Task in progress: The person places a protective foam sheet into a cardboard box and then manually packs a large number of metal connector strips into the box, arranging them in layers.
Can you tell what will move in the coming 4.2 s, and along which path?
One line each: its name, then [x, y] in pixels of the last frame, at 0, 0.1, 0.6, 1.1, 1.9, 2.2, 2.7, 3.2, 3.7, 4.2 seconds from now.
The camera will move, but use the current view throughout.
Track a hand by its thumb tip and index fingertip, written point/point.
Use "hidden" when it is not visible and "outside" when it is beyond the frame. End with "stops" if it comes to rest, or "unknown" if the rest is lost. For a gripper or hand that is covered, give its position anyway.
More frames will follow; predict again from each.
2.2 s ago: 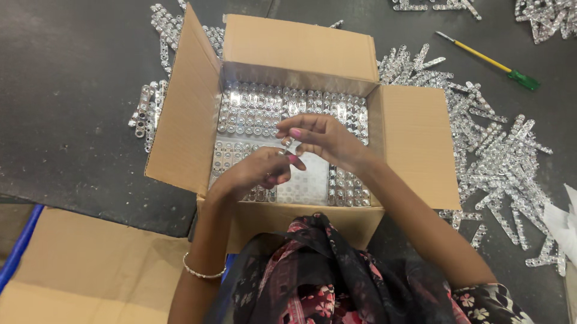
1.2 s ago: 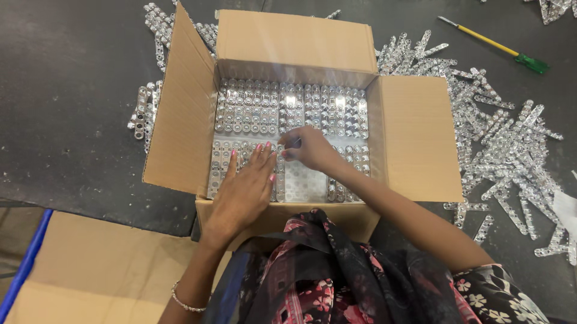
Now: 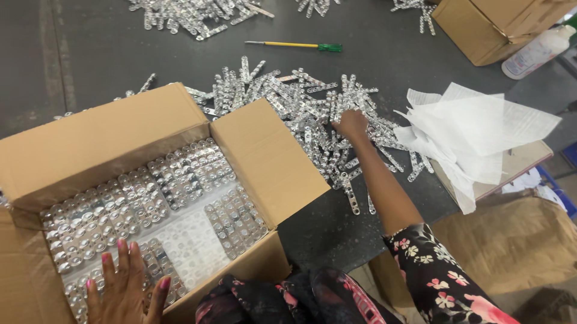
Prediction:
bunch of metal connector strips: [344, 115] [342, 109] [362, 102] [173, 220] [150, 236] [138, 244] [73, 278] [79, 277] [137, 251] [108, 278]
shiny metal connector strip: hidden hidden hidden hidden hidden [157, 243] [173, 260] [168, 267] [156, 287] [156, 287]
shiny metal connector strip: hidden hidden hidden hidden hidden hidden hidden hidden [170, 241] [186, 255]
left hand: [164, 280]/[130, 247] [166, 279]/[130, 245] [155, 268]/[130, 239] [171, 223]/[172, 211] [155, 228]/[157, 224] [139, 232]/[142, 225] [80, 262]/[80, 250] [87, 263]/[87, 250] [147, 242]/[146, 234] [102, 253]/[106, 240]
right hand: [333, 125]/[347, 121] [335, 122]/[346, 118] [358, 102]/[357, 102] [182, 233]/[177, 195] [165, 229]/[168, 217] [160, 229]/[166, 217] [170, 262]/[186, 241] [172, 256]/[179, 251] [157, 221]/[171, 224] [173, 242]/[180, 229]

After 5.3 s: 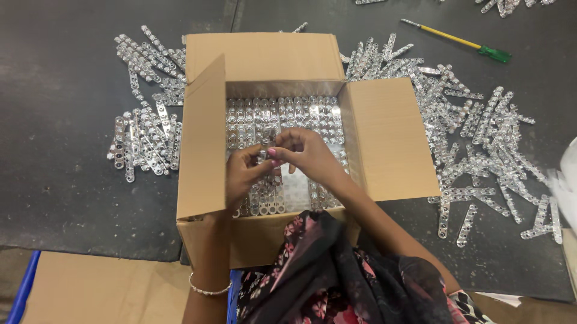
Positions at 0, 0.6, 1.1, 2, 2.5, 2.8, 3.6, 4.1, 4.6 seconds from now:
bunch of metal connector strips: [263, 167] [266, 164] [263, 164] [243, 165] [244, 167] [245, 166] [259, 167] [264, 165] [271, 167]
shiny metal connector strip: hidden hidden [276, 153] [293, 182] stops
shiny metal connector strip: hidden hidden hidden hidden hidden hidden [305, 178] [303, 159] [287, 156]
left hand: [274, 160]/[280, 152] [278, 162]/[279, 156] [275, 160]/[275, 152] [260, 155]/[258, 146] [260, 157]/[260, 147] [262, 158]/[261, 147] [276, 156]/[274, 149] [279, 154]/[280, 150] [284, 162]/[287, 155]
right hand: [272, 150]/[274, 146] [277, 151]/[278, 147] [276, 150]/[278, 147] [287, 167]/[299, 165] [285, 175]/[300, 167] [283, 173]/[300, 166] [299, 155]/[299, 150] [313, 142]/[316, 140] [294, 157]/[298, 152]

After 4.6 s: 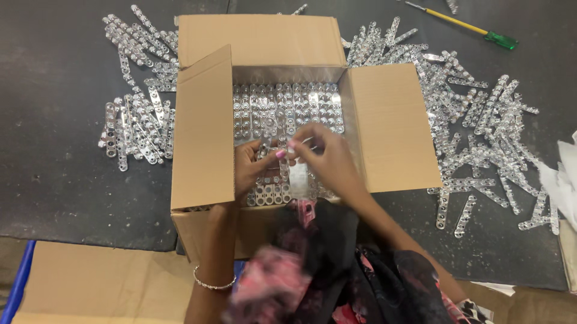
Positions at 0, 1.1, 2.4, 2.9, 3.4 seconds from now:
shiny metal connector strip: [283, 147] [299, 169] [305, 165] [308, 162] [308, 162]
left hand: [279, 153]/[283, 145] [265, 133]/[284, 134] [317, 201]/[302, 174] [328, 195]/[312, 168] [327, 193]/[307, 164]
right hand: [290, 147]/[295, 142] [297, 150]/[301, 148] [303, 148]/[307, 143] [319, 143]/[321, 137] [319, 150]/[317, 142]

